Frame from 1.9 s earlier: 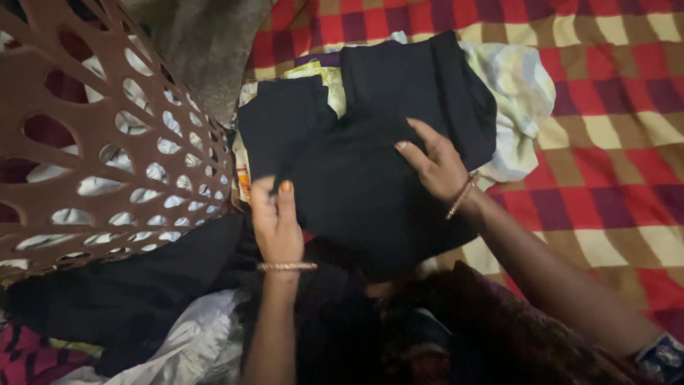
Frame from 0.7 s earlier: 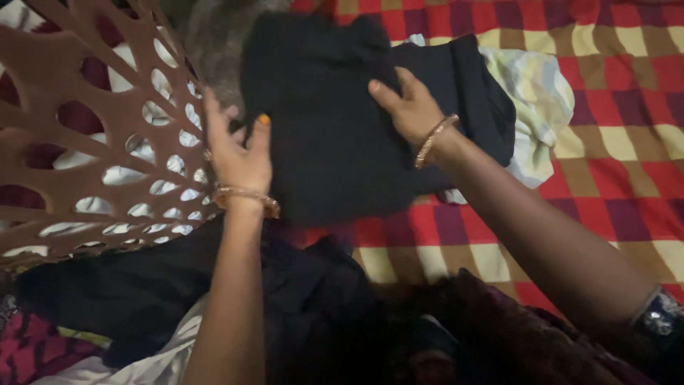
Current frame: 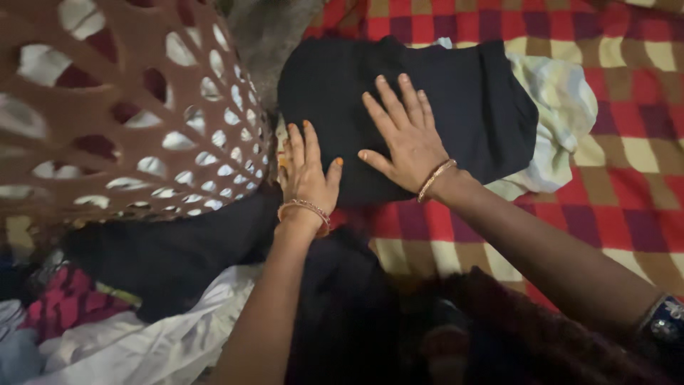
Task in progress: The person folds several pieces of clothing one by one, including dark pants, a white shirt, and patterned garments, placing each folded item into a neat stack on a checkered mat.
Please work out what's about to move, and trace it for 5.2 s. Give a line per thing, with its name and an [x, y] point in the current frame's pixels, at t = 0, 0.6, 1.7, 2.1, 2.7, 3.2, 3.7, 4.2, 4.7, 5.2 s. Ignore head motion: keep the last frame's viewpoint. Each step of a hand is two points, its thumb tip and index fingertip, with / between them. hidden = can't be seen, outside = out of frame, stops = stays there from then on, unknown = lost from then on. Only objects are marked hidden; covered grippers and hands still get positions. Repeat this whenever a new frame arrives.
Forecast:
white and lavender shirt: [176, 342] [176, 342] outside [237, 292] [290, 241] [299, 239] [255, 217] [280, 283] [296, 241] [282, 207]
left hand: [338, 162]/[302, 122] [235, 292]/[212, 220] [107, 345]/[114, 330] outside [150, 333]/[155, 282] [186, 327]/[240, 245] [119, 252]/[112, 222] outside/[156, 350] [178, 358]/[154, 299] outside
right hand: [361, 157]/[369, 96] [291, 293]/[242, 256] outside outside/[57, 372] [127, 189]/[206, 124] unknown

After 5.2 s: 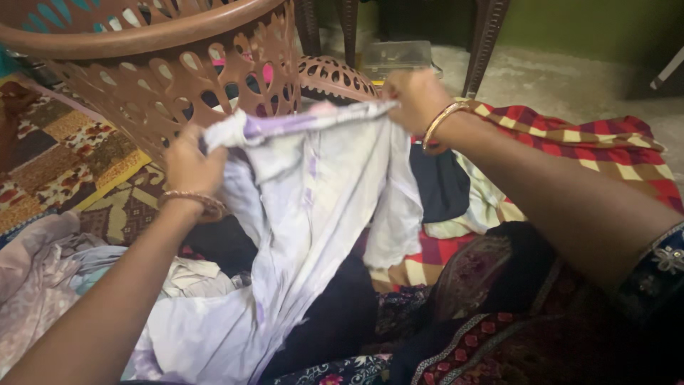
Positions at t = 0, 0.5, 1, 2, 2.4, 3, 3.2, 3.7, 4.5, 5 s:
white and lavender shirt: [310, 209] [327, 207] [304, 245] [286, 239] [282, 218] [291, 229] [301, 224] [288, 241] [296, 230] [313, 208]
left hand: [220, 146]/[211, 135] [261, 158]/[243, 144] [290, 160]/[285, 153] [234, 99]/[233, 102] [168, 86]/[166, 89] [125, 185]/[141, 189] [183, 163]/[193, 181] [271, 138]/[290, 151] [279, 124]/[294, 136] [249, 155]/[277, 150]
right hand: [391, 104]/[390, 91] [413, 94]/[414, 90] [366, 184]/[354, 165] [323, 232]/[321, 199] [358, 186]/[359, 172] [390, 64]/[378, 72] [363, 88]/[362, 93] [290, 156]/[282, 152] [319, 185]/[310, 164] [332, 135]/[325, 121]

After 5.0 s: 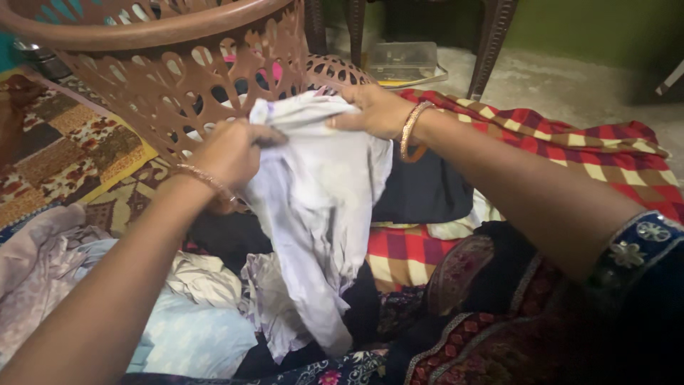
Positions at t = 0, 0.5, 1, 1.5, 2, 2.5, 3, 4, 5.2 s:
white and lavender shirt: [315, 203] [322, 128] [310, 116] [307, 166] [309, 203] [337, 209] [334, 210] [351, 228] [411, 74]
left hand: [253, 149]/[281, 145] [247, 2]/[246, 29] [284, 14]/[285, 0] [303, 87]/[307, 40] [270, 88]/[257, 73] [280, 138]/[275, 168] [305, 162]/[312, 154] [318, 190]/[300, 157] [364, 91]/[367, 76]
right hand: [335, 130]/[329, 117] [356, 47]/[354, 24] [350, 95]/[355, 49] [342, 132]/[332, 114] [350, 207]/[335, 208] [345, 132]/[327, 146] [350, 117]/[338, 131] [344, 196]/[335, 179] unknown

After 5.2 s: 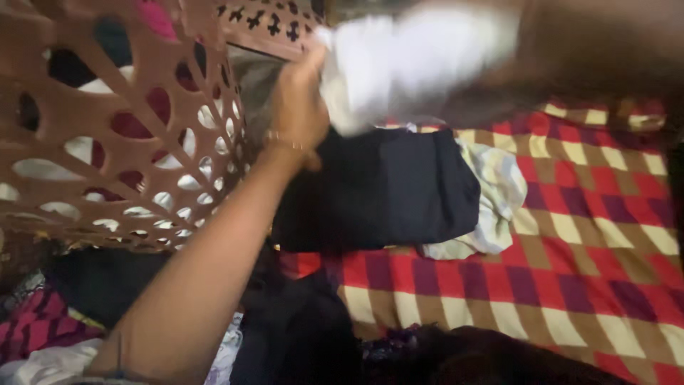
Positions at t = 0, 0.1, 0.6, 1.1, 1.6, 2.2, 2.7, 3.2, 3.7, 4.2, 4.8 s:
white and lavender shirt: [406, 64] [391, 148] [386, 174] [370, 158] [432, 146] [441, 190] stops
left hand: [331, 90]/[334, 66] [339, 151]/[348, 126] [373, 222]/[362, 202] [364, 169]/[313, 161] [404, 152]/[382, 143] [404, 190]/[398, 156] [328, 245]/[323, 197] outside/[170, 353] outside outside outside

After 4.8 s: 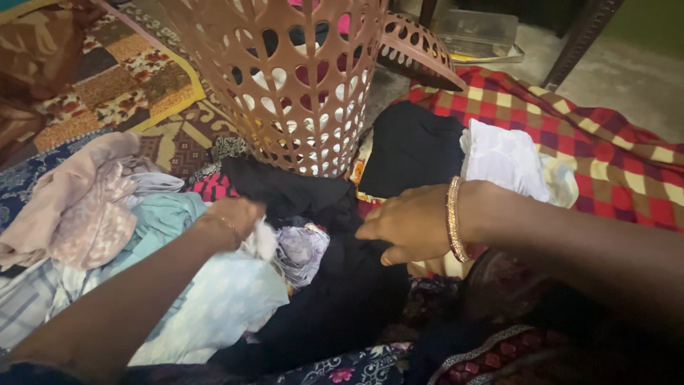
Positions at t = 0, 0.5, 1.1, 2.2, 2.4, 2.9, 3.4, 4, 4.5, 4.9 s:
cream garment: [254, 235] [306, 200] [370, 181] [410, 120] [409, 160] [402, 183] [404, 209] [334, 321] [339, 328] [339, 328]
lavender floral patterned garment: [301, 252] [301, 252] [301, 252] [301, 252] [301, 252] [301, 252] [301, 252] [301, 252] [308, 257] [330, 234]
left hand: [251, 223]/[255, 215] [342, 139]/[340, 141] [288, 181]/[277, 167] [385, 174]/[352, 81] [371, 170]/[361, 119] [369, 135]/[367, 119] [390, 212]/[395, 180] [316, 307]/[315, 283] [318, 235]/[324, 234] [356, 149]/[356, 138]
right hand: [390, 264]/[358, 234] [356, 174]/[355, 127] [520, 55]/[521, 50] [408, 82]/[383, 54] [415, 98]/[388, 85] [406, 144]/[386, 116] [394, 180]/[372, 169] [402, 243]/[387, 226] [393, 250]/[378, 227] [352, 183]/[355, 171]

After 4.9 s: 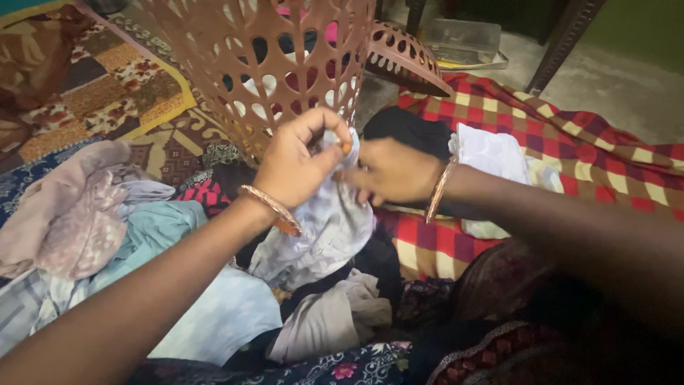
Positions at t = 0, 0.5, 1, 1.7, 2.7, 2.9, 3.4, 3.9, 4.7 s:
lavender floral patterned garment: [321, 225] [362, 172] [333, 193] [394, 172] [344, 194] [343, 175] [358, 195] [372, 217] [365, 202]
left hand: [345, 149]/[345, 139] [291, 244]/[265, 231] [261, 134]/[272, 124] [331, 143]/[325, 145] [298, 126]/[302, 77] [292, 114]/[298, 45] [330, 195]/[351, 194] [338, 185]/[335, 148] [342, 149]/[321, 87]
right hand: [343, 182]/[346, 171] [419, 41]/[414, 49] [391, 128]/[388, 125] [384, 103]/[373, 87] [369, 169]/[340, 136] [366, 144]/[367, 112] [359, 121]/[341, 95] [361, 159]/[335, 162] [351, 159]/[340, 142]

